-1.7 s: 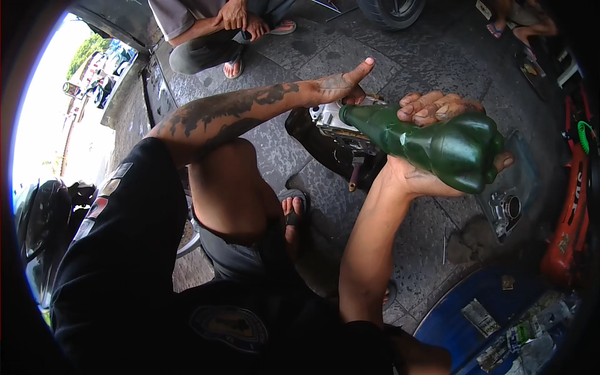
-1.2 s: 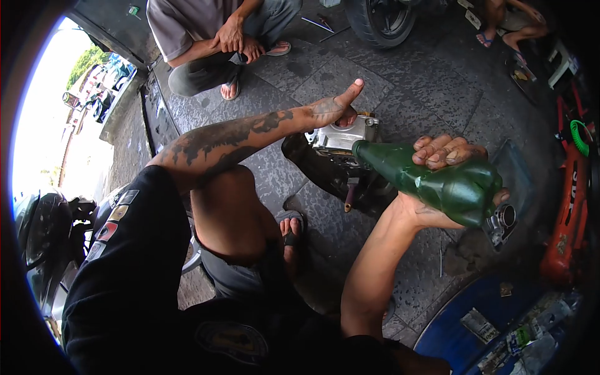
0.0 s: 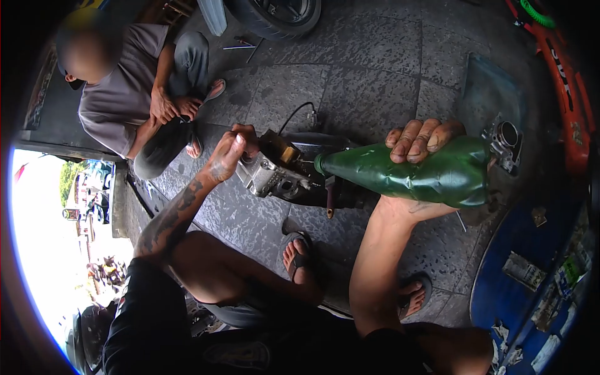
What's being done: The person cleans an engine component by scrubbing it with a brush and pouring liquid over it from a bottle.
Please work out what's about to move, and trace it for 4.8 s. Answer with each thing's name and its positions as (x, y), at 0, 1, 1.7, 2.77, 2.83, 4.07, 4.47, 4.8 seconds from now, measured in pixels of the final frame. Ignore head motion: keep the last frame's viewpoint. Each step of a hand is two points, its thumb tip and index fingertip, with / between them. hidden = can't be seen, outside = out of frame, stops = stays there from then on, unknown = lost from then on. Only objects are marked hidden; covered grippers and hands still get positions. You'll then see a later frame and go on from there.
green plastic bottle: (412, 171) (408, 144) (390, 125) (423, 152) (424, 149) (395, 105) stops
metal engine cylinder head: (274, 169) (290, 173) (296, 168) (298, 165) (298, 164) (306, 172) stops
left hand: (240, 133)/(252, 153) (290, 181)/(268, 170) (290, 180)/(282, 170) (296, 173)/(292, 163) (296, 173)/(292, 163) (291, 188)/(275, 172) stops
right hand: (494, 173)/(438, 145) (496, 141)/(427, 101) (462, 113)/(397, 96) (494, 136)/(442, 115) (495, 134)/(441, 112) (462, 97)/(432, 72) stops

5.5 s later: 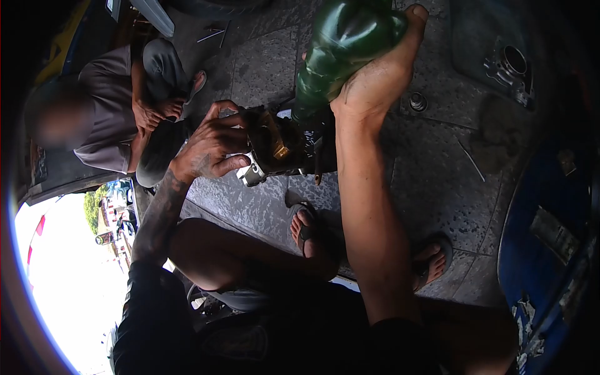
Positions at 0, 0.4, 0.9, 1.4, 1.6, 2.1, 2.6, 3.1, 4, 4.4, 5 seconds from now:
green plastic bottle: (339, 52) (341, 57) (353, 60) (359, 67) (359, 72) (359, 73) (357, 79) (357, 84) (403, 108) (424, 112) (451, 145)
metal engine cylinder head: (270, 145) (269, 144) (269, 142) (269, 140) (270, 139) (270, 138) (268, 138) (265, 136) (256, 146) (259, 148) (250, 152)
left hand: (253, 167)/(243, 152) (252, 162)/(241, 148) (251, 150)/(236, 145) (249, 147)/(236, 142) (249, 146)/(235, 140) (251, 144)/(235, 141) (249, 142)/(235, 139) (243, 134)/(235, 132) (243, 133)/(238, 131) (250, 122)/(232, 134) (243, 117)/(229, 137)
right hand: (421, 16)/outside (422, 18)/(365, 0) (444, 26)/(384, 2) (443, 35)/(386, 11) (440, 38)/(384, 16) (439, 41)/(384, 19) (431, 40)/(373, 27) (429, 56)/(364, 51) (482, 125)/(448, 87) (391, 88)/(410, 64) (425, 160)/(419, 140)

